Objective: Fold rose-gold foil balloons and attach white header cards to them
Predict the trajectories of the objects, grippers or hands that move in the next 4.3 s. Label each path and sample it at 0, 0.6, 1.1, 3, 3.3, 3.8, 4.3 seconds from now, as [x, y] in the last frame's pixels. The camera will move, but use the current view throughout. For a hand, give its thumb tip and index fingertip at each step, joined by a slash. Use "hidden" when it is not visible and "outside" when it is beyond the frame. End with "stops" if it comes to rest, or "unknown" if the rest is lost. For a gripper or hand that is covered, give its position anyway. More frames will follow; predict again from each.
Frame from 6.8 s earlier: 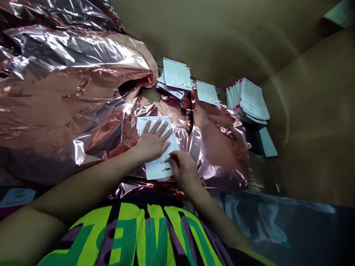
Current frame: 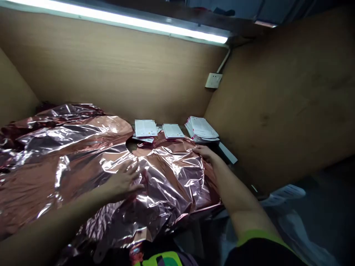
rose-gold foil balloon: [155, 188] [135, 193] [115, 202] [126, 195] [146, 208] [153, 201] [143, 191]
left hand: [142, 184]/[143, 168] [161, 229]/[157, 210] [100, 228]/[111, 213] [87, 216]/[104, 203] [115, 233]/[129, 222] [126, 221]/[135, 214] [110, 201]/[105, 186]
right hand: [191, 150]/[193, 151] [109, 152]/[112, 153] [79, 187]/[84, 184] [146, 186]/[140, 184] [173, 220]/[160, 213] [176, 219]/[169, 206] [171, 185]/[170, 188]

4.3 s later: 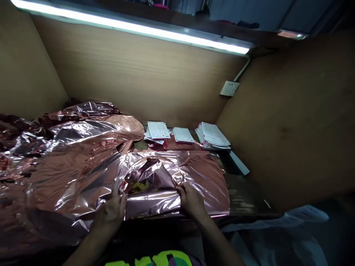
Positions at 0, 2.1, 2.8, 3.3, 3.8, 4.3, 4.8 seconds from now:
rose-gold foil balloon: [153, 188] [148, 189] [146, 186] [152, 180] [157, 202] [161, 197] [158, 186]
right hand: [180, 187]/[178, 190] [176, 175]/[177, 177] [152, 183]/[154, 169] unknown

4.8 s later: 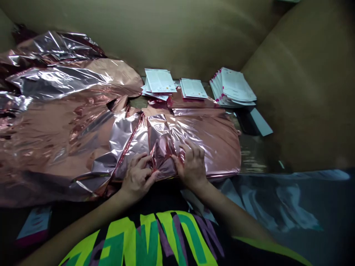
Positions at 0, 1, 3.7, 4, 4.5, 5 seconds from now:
rose-gold foil balloon: [161, 148] [163, 148] [146, 144] [144, 155] [137, 155] hidden
white printed card sleeve: [160, 81] [160, 81] [81, 122] [81, 115] [126, 121] [150, 135]
left hand: [157, 170]/[152, 177] [153, 147]/[146, 137] outside/[93, 107] outside/[5, 72] [90, 109]/[143, 115] [119, 126]/[146, 119]
right hand: [169, 160]/[173, 150] [170, 154]/[176, 137] [160, 136]/[151, 137] [157, 146]/[154, 144] [134, 196]/[132, 160] [129, 191]/[133, 155]

